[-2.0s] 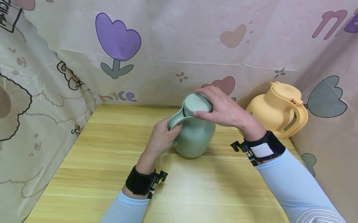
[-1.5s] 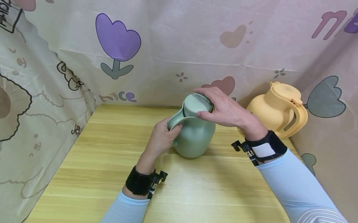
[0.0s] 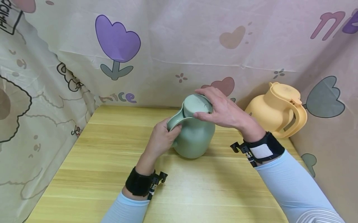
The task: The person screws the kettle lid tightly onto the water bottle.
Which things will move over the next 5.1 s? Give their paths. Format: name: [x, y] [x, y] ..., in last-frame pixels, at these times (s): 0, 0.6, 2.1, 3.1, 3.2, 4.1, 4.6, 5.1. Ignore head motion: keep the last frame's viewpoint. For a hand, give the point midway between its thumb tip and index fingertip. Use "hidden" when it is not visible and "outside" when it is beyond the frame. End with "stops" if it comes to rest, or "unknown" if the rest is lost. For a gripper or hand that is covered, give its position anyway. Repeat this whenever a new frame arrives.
right hand: [198, 104] [199, 103] [197, 105] [198, 102] [198, 102] [205, 102] [201, 104] [199, 105]

